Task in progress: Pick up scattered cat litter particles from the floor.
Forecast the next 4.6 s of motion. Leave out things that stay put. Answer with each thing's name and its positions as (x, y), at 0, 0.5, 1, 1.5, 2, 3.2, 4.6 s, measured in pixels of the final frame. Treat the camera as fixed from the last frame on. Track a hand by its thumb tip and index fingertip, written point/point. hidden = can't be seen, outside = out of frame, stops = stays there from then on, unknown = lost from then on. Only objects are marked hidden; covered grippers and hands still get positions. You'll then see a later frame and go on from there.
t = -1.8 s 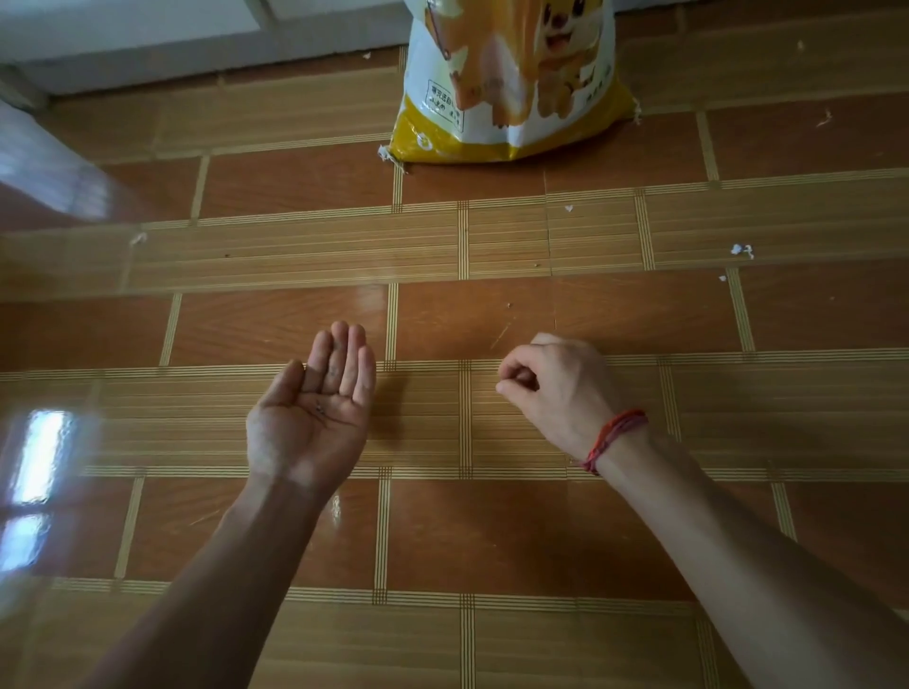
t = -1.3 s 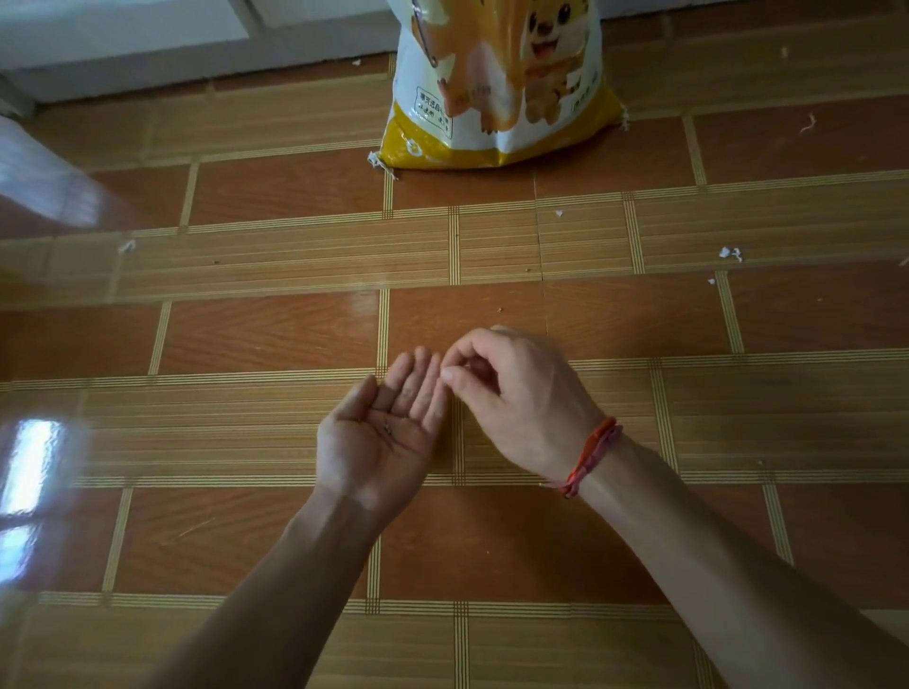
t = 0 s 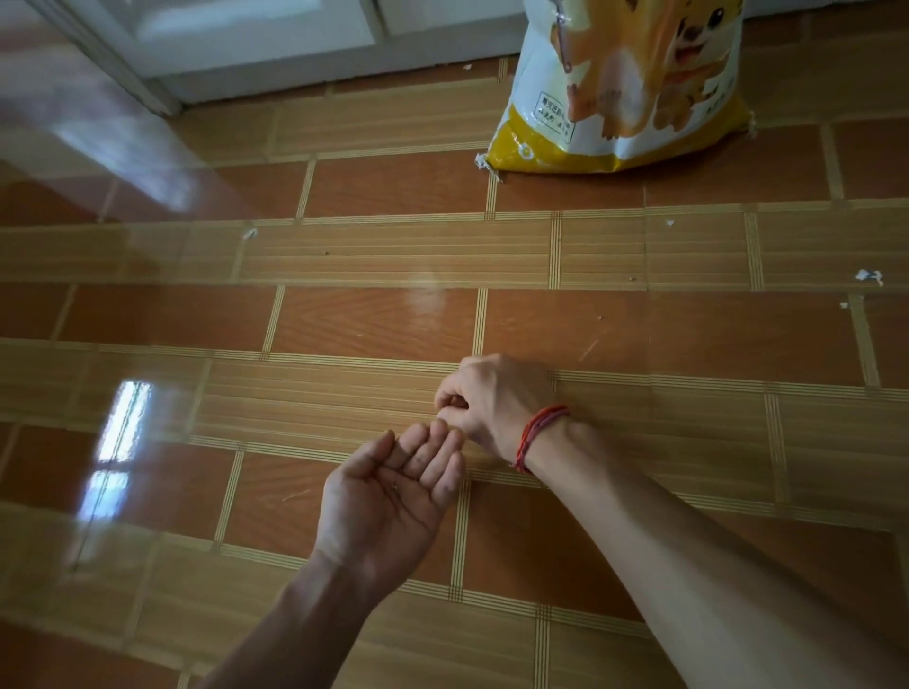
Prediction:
handful of cat litter granules: (454, 473) (420, 461) (518, 392) (484, 386) (505, 383) (510, 369) (477, 363)
right hand: (440, 408)/(447, 414) (497, 347)/(501, 364) (556, 344)/(544, 347) (601, 310)/(602, 308) (607, 296)/(603, 309) (632, 269)/(631, 282) (563, 222)/(560, 234)

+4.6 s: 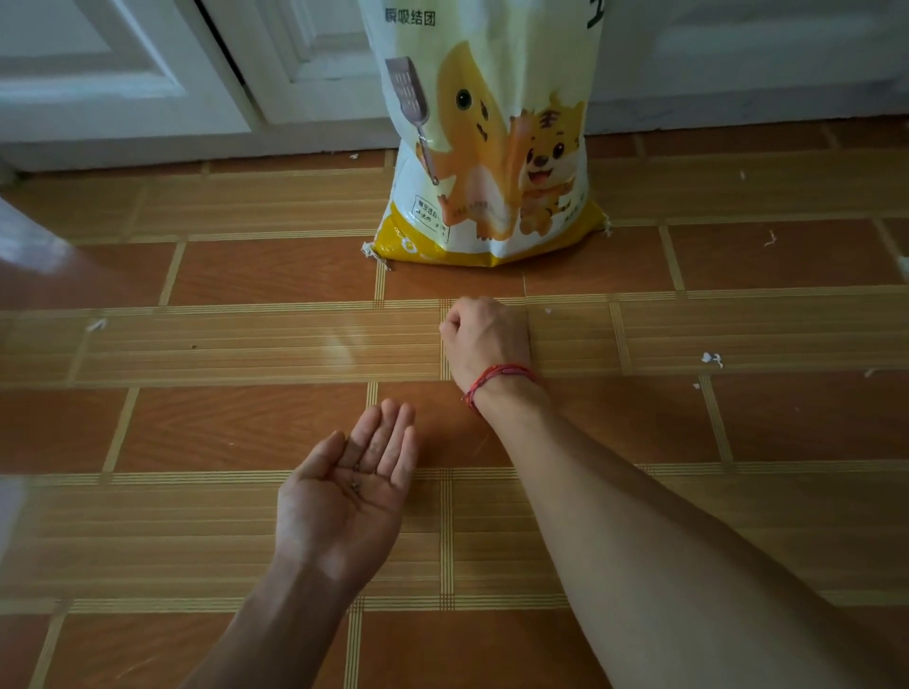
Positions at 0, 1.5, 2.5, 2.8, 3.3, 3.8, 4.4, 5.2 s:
handful of cat litter granules: (354, 487) (625, 528) (657, 554) (670, 547) (614, 526) (611, 517) (660, 538) (620, 523)
left hand: (364, 434)/(395, 402) (646, 477)/(665, 444) (655, 490)/(744, 510) (674, 480)/(758, 502) (613, 460)/(690, 474) (611, 455)/(685, 465) (660, 475)/(737, 492) (619, 463)/(698, 474)
right hand: (450, 312)/(449, 323) (692, 535)/(687, 525) (768, 560)/(763, 562) (758, 550)/(753, 549) (729, 374)/(720, 376) (714, 367)/(711, 373) (708, 516)/(703, 514) (807, 398)/(803, 396)

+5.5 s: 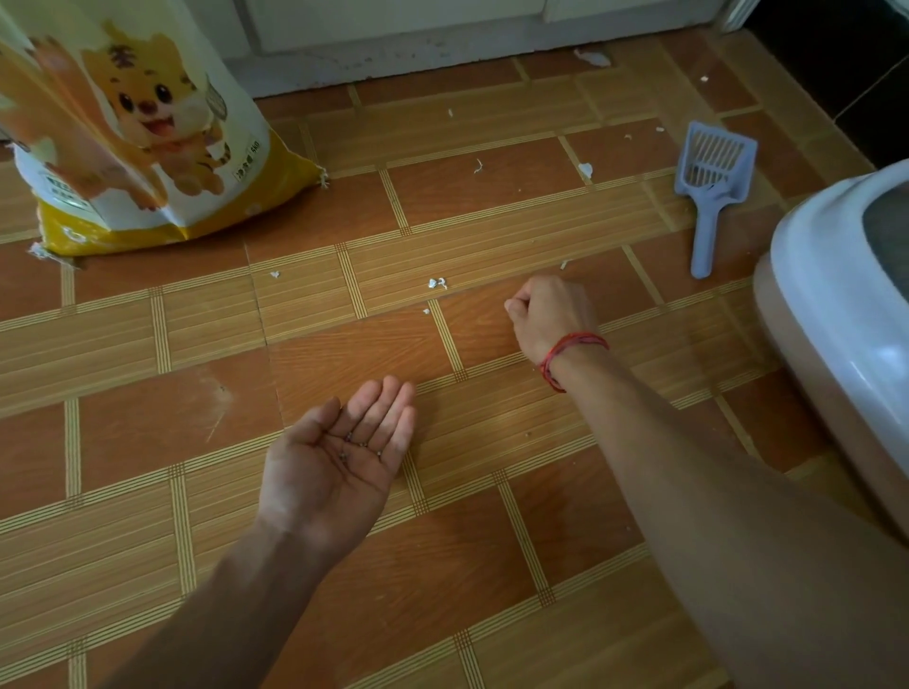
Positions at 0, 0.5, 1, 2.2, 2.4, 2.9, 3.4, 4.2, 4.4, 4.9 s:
handful of cat litter granules: (344, 457) (416, 496) (395, 525) (426, 520) (426, 521) (423, 520) (462, 550) (524, 563) (549, 551) (652, 559)
left hand: (347, 400)/(395, 387) (415, 438)/(478, 411) (401, 456)/(458, 455) (435, 454)/(492, 457) (435, 456)/(492, 457) (429, 455)/(488, 457) (468, 493)/(520, 502) (527, 490)/(600, 503) (549, 471)/(636, 489) (660, 493)/(726, 536)
right hand: (515, 298)/(514, 315) (436, 456)/(429, 463) (538, 438)/(536, 429) (532, 459)/(529, 454) (606, 419)/(604, 414) (593, 400)/(585, 410) (497, 528)/(489, 535) (641, 525)/(631, 534) (644, 519)/(634, 530) (740, 523)/(708, 518)

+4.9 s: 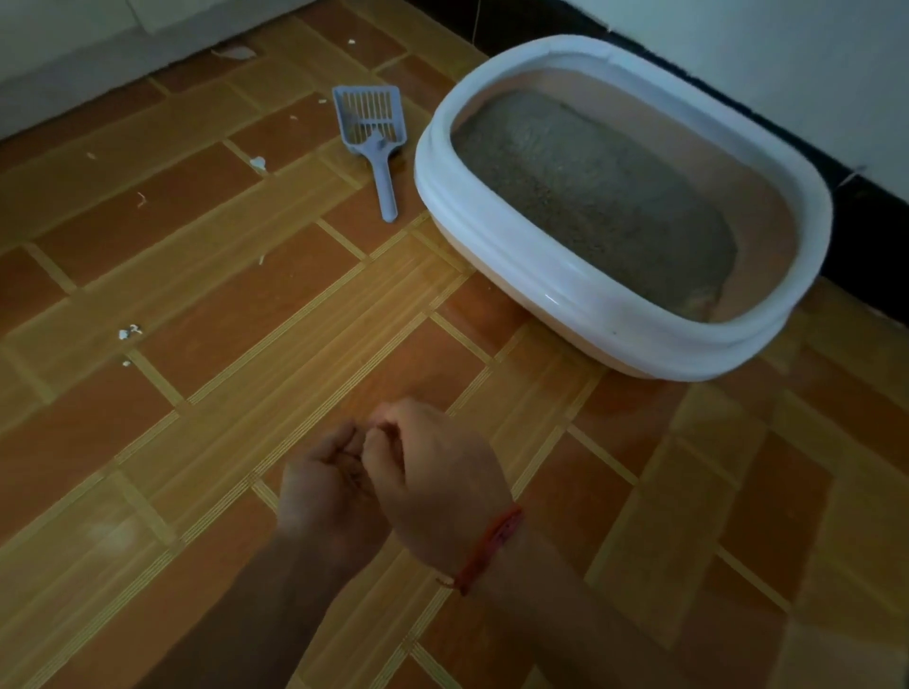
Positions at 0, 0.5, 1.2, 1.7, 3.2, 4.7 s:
handful of cat litter granules: (351, 482) (352, 468) (275, 462) (316, 490) (283, 502) (287, 484)
left hand: (359, 423)/(390, 433) (361, 413)/(405, 404) (284, 409)/(330, 392) (321, 439)/(367, 430) (294, 447)/(337, 436) (297, 430)/(335, 421)
right hand: (370, 422)/(370, 427) (452, 411)/(451, 420) (410, 377)/(413, 382) (350, 441)/(346, 446) (367, 502)/(377, 508) (409, 465)/(413, 472)

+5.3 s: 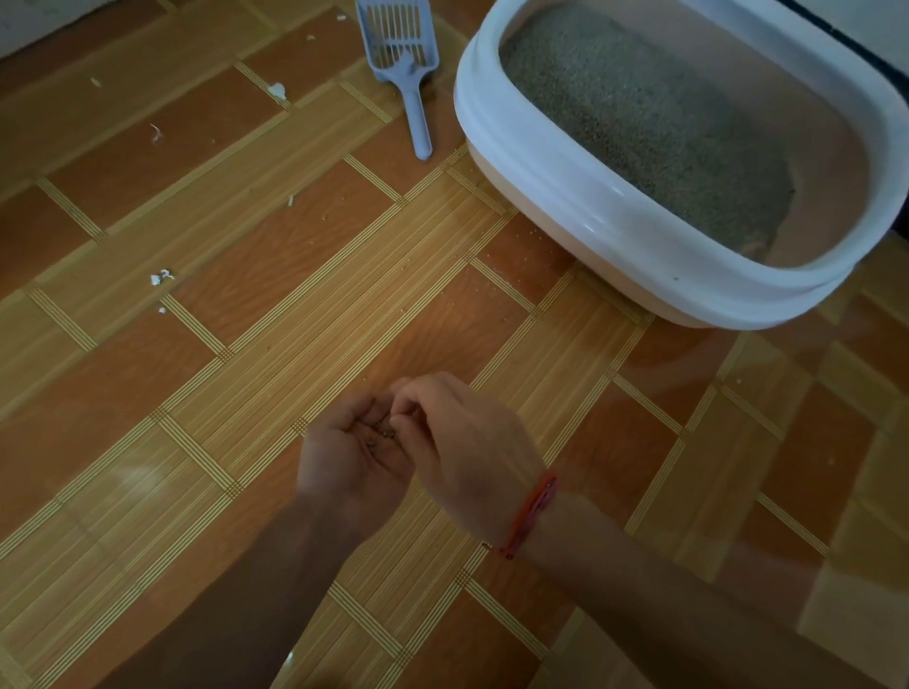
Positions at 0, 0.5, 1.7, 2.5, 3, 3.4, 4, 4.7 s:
handful of cat litter granules: (374, 442) (362, 435) (382, 443) (338, 429) (350, 414) (368, 398) (396, 404) (398, 404)
left hand: (379, 389)/(416, 394) (371, 385)/(409, 382) (383, 392)/(430, 391) (340, 381)/(378, 372) (352, 368)/(389, 359) (367, 354)/(407, 341) (401, 360)/(439, 359) (397, 358)/(438, 356)
right hand: (397, 411)/(401, 412) (513, 352)/(510, 361) (403, 407)/(405, 413) (401, 298)/(401, 302) (402, 289)/(406, 302) (393, 365)/(399, 374) (510, 316)/(508, 319) (456, 333)/(458, 342)

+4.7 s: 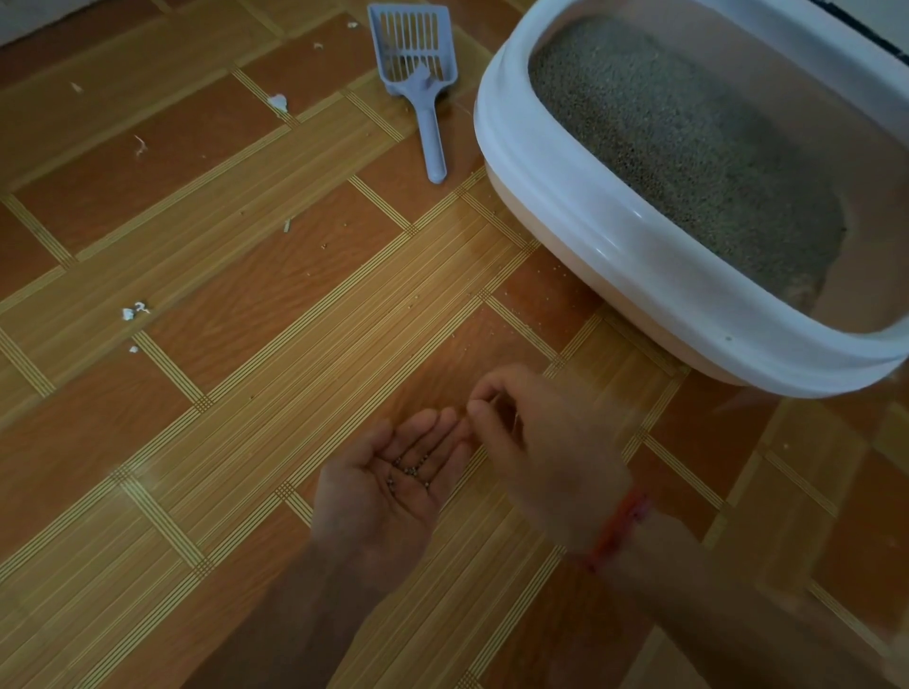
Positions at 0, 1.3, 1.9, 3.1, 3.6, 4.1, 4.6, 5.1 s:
handful of cat litter granules: (399, 477) (398, 480) (386, 465) (342, 432) stops
left hand: (400, 417)/(448, 423) (402, 418)/(450, 426) (390, 404)/(442, 401) (338, 378)/(385, 362) (336, 379)/(375, 361) (339, 384)/(385, 365) (342, 383)/(389, 365) (341, 383)/(379, 367)
right hand: (471, 397)/(472, 408) (468, 341)/(470, 355) (406, 458)/(407, 462) (420, 330)/(419, 342) (363, 386)/(367, 388) (419, 289)/(422, 296) (416, 281)/(421, 295) (364, 402)/(371, 414)

